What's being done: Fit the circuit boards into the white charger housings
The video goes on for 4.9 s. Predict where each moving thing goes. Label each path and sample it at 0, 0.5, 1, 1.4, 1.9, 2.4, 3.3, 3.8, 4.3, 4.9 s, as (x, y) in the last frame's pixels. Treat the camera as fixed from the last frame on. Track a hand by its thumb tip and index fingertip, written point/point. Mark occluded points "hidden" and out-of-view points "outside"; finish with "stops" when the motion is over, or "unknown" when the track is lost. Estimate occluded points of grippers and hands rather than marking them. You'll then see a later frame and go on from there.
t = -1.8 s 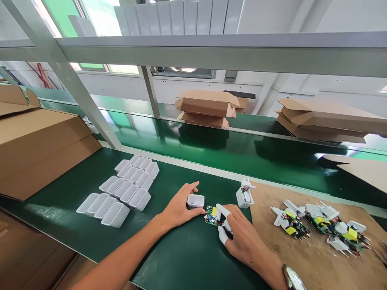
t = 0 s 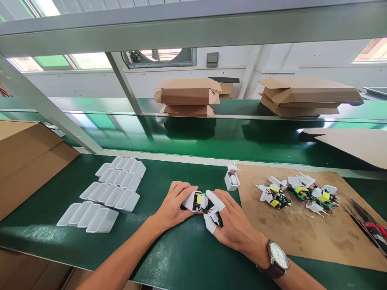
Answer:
white charger housing: (192, 202) (192, 202) (195, 204) (198, 207) (193, 199) (198, 203) (198, 205) (199, 204) (197, 192) (224, 180)
circuit board with white plug cap: (203, 203) (204, 203) (203, 204) (194, 202) (195, 192) (195, 199) (197, 202) (193, 198) (190, 194) (225, 173)
left hand: (199, 207)/(198, 188) (200, 206)/(198, 188) (200, 207)/(202, 189) (198, 210)/(201, 190) (204, 224)/(193, 173) (196, 210)/(188, 179) (193, 201)/(194, 194) (202, 214)/(194, 188) (195, 198)/(191, 177) (214, 191)/(214, 170)
right hand: (215, 212)/(206, 191) (213, 211)/(207, 192) (213, 213)/(202, 195) (215, 208)/(202, 199) unknown

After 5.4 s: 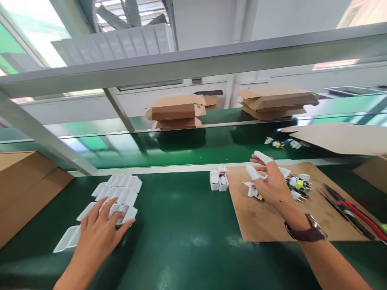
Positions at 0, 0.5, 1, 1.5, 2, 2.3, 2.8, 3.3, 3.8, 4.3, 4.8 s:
white charger housing: (126, 214) (190, 198) (186, 198) (190, 206) (190, 202) (188, 202) (189, 204) stops
circuit board with white plug cap: (256, 192) (264, 195) (215, 212) (208, 208) (200, 199) (199, 203) stops
left hand: (131, 212)/(125, 216) (189, 201)/(184, 207) (185, 202)/(184, 205) (195, 218)/(189, 192) (190, 209)/(185, 184) (190, 208)/(186, 186) (191, 209)/(187, 187) (191, 209)/(188, 189) (192, 210)/(189, 190) stops
right hand: (251, 167)/(254, 153) (279, 202)/(268, 199) (223, 205)/(213, 206) (216, 213)/(206, 201) (211, 205)/(203, 189) (209, 209)/(199, 197) stops

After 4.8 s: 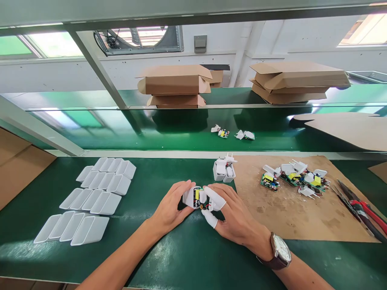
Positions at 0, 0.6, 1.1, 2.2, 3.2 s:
white charger housing: (190, 197) (195, 198) (193, 200) (197, 201) (203, 200)
circuit board with white plug cap: (201, 198) (194, 195) (192, 193) (195, 198) (202, 198)
circuit board with white plug cap: (221, 131) (221, 131) (221, 131) (221, 131) (174, 132)
left hand: (194, 204)/(192, 183) (188, 197)/(189, 177) (183, 190)/(189, 177) (200, 210)/(191, 178) (205, 223)/(199, 179)
right hand: (211, 205)/(202, 192) (208, 203)/(198, 192) (201, 206)/(190, 201) (215, 191)/(200, 188) (180, 131)/(182, 126)

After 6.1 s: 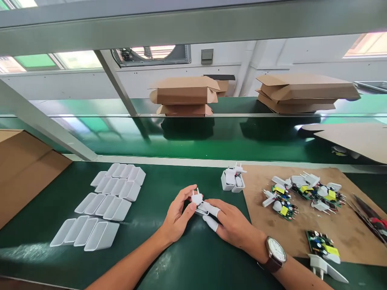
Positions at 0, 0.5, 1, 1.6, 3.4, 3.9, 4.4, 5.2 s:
circuit board with white plug cap: (197, 199) (195, 203) (200, 204) (197, 206) hidden hidden hidden (197, 217)
circuit board with white plug cap: (322, 248) (322, 248) (322, 248) (322, 248) (338, 227) hidden hidden hidden
red-handled pliers: (372, 217) (372, 217) (372, 217) (372, 217) (372, 217) outside (380, 224) (264, 242)
left hand: (193, 203)/(195, 187) (192, 207)/(193, 189) (196, 217)/(193, 184) (191, 212)/(191, 187) unknown
right hand: (211, 216)/(201, 208) (209, 215)/(200, 211) (214, 212)/(204, 211) (211, 214)/(203, 204) (321, 232)/(315, 212) outside outside (274, 251)/(260, 237)

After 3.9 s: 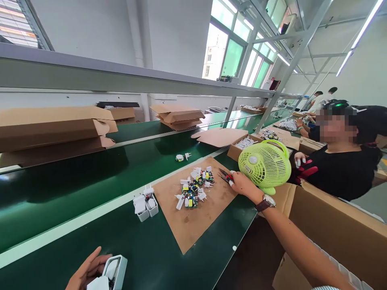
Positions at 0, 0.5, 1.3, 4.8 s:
red-handled pliers: (229, 176) (228, 179) (185, 242) (225, 174)
right hand: (231, 181)/(229, 179) (235, 185)/(232, 180) (189, 245)/(179, 242) (221, 180)/(222, 175)

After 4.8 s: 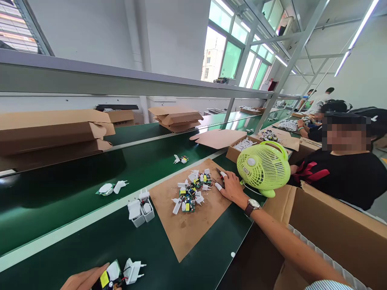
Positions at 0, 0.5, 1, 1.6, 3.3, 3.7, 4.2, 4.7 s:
circuit board with white plug cap: hidden hidden (117, 287) (128, 273) (124, 288) outside (115, 284) (108, 289)
circuit board with white plug cap: (111, 188) (111, 188) (111, 188) hidden hidden (115, 198) hidden hidden
circuit board with white plug cap: (181, 160) (181, 160) (143, 171) hidden hidden hidden hidden hidden
right hand: (219, 182)/(220, 177) (220, 178)/(218, 175) (159, 168)/(160, 162) (39, 220)/(42, 211) (32, 219)/(35, 208) (167, 180)/(157, 176) outside/(105, 266) (132, 279)/(101, 285)

